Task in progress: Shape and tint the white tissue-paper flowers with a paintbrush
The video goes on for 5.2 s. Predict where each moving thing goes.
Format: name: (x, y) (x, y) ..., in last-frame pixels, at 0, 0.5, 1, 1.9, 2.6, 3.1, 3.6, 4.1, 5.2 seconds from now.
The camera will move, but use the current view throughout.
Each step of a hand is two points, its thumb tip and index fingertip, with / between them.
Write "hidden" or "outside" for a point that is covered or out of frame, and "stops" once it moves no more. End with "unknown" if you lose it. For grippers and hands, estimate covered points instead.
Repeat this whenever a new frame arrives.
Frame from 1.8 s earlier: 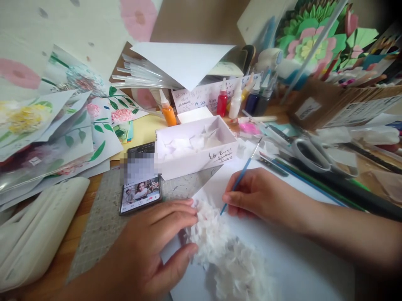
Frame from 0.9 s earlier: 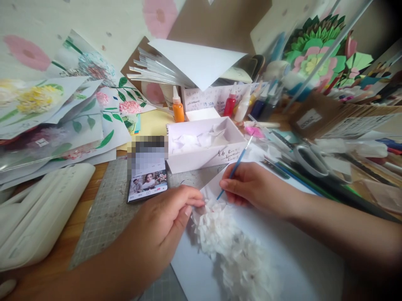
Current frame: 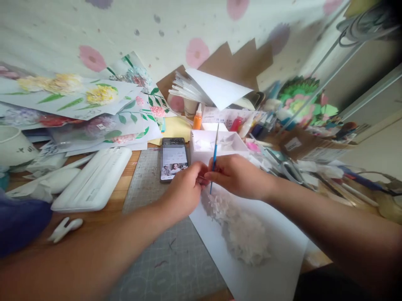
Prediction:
blue paintbrush with long silver ferrule: (215, 157) (203, 163) (203, 165) (200, 175) (299, 201) (295, 254) (342, 288) outside hidden
white paper sheet with tissue flowers: (251, 234) (251, 234) (251, 234) (251, 234) (251, 234) (251, 234) (251, 234) (247, 225) outside
left hand: (202, 181)/(209, 179) (203, 179)/(208, 174) (199, 179)/(203, 167) (207, 191)/(211, 176) (211, 195)/(216, 192) (215, 210)/(226, 203) (216, 204)/(223, 201) (210, 191)/(218, 193) (226, 213)/(238, 203)
right hand: (207, 175)/(212, 181) (200, 180)/(208, 185) (202, 183)/(212, 187) (208, 192)/(212, 194) (269, 209)/(267, 209) (259, 239)/(247, 232) (282, 253)/(267, 247) outside unknown

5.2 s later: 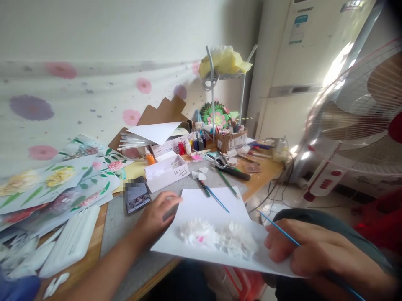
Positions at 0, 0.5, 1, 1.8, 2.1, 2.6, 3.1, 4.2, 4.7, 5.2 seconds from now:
blue paintbrush with long silver ferrule: (305, 250) (300, 221) (263, 194) (234, 195) (230, 186) (208, 174) (234, 173) (233, 204) (229, 203) (244, 180)
white paper sheet with tissue flowers: (217, 232) (219, 238) (201, 208) (190, 223) (189, 218) (188, 221) stops
small white tissue piece: hidden hidden hidden hidden hidden (194, 167) (215, 188) (216, 208) (216, 212) (217, 208)
left hand: (174, 210)/(179, 200) (162, 230)/(171, 224) (162, 241)/(166, 244) (142, 255)/(150, 255) (149, 245)/(155, 247) (180, 202)/(180, 203) (213, 200)/(208, 191) (214, 222)/(210, 220) (214, 220)/(214, 218) (214, 218)/(216, 217)
right hand: (303, 276)/(299, 282) (273, 210)/(272, 215) (248, 186)/(247, 190) (220, 185)/(224, 188) (218, 177)/(217, 180) (204, 171)/(202, 169) (217, 183)/(219, 179) (220, 204)/(220, 202) (218, 201)/(215, 200) (233, 192)/(235, 192)

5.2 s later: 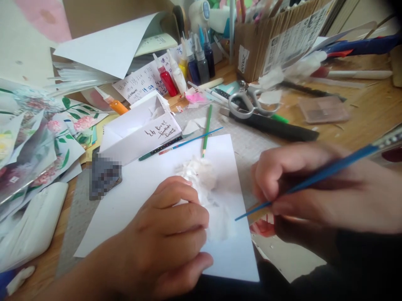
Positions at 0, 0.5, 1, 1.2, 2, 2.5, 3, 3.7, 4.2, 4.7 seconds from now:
blue paintbrush with long silver ferrule: (323, 173) (301, 205) (295, 216) (291, 224) (292, 192) (296, 101) (201, 124) (257, 254) (299, 161) (278, 200)
small white tissue piece: (191, 127) (191, 127) (191, 127) (191, 127) (191, 127) (191, 127) (186, 124) (195, 221) (203, 214) (203, 214)
left hand: (206, 251)/(212, 247) (199, 249)/(214, 248) (197, 232)/(209, 239) (195, 232)/(205, 239) (194, 233)/(199, 240) (196, 232)/(204, 233) (188, 230)/(203, 235) (177, 223)/(191, 236) (180, 230)/(203, 230) (182, 228)/(203, 232)
right hand: (268, 204)/(273, 206) (252, 221)/(249, 229) (247, 233)/(241, 240) (249, 239)/(244, 246) (245, 222)/(248, 224) (239, 123)/(234, 126) (198, 124)/(194, 123) (214, 234)/(218, 252) (235, 189)/(223, 199) (220, 232)/(233, 246)

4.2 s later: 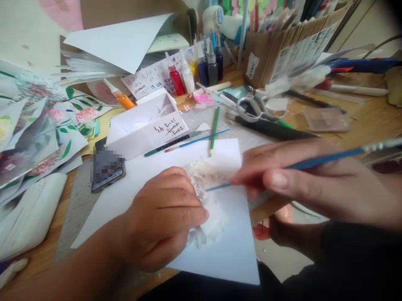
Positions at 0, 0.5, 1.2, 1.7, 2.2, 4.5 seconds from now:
blue paintbrush with long silver ferrule: (317, 161) (291, 198) (286, 130) (210, 131) (259, 222) (297, 147)
small white tissue piece: (203, 127) (203, 127) (203, 127) (189, 118) (208, 220) (215, 206)
left hand: (190, 224)/(214, 225) (191, 224)/(213, 227) (205, 235)/(207, 235) (203, 239)/(201, 251) (197, 241)/(201, 253) (195, 245)/(204, 253)
right hand: (253, 185)/(239, 195) (235, 226)/(246, 240) (236, 124)/(228, 131) (206, 128)/(202, 128) (221, 220)/(226, 229) (252, 174)/(251, 189)

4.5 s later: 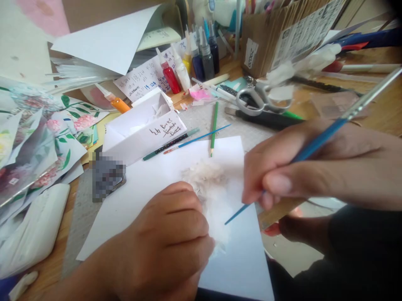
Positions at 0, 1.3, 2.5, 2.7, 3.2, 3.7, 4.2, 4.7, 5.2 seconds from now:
blue paintbrush with long silver ferrule: (317, 144) hidden hidden hidden hidden (355, 244) (294, 277) (381, 289) hidden
white paper sheet with tissue flowers: (182, 217) (182, 217) (182, 217) (182, 217) (182, 217) (182, 217) (170, 218) (200, 218) (187, 229)
left hand: (200, 257)/(210, 265) (159, 267)/(179, 251) (187, 280)/(193, 245) (190, 282)/(194, 246) (193, 273)/(182, 215) (206, 243)/(202, 199) (141, 257)/(160, 223) outside/(140, 290) outside

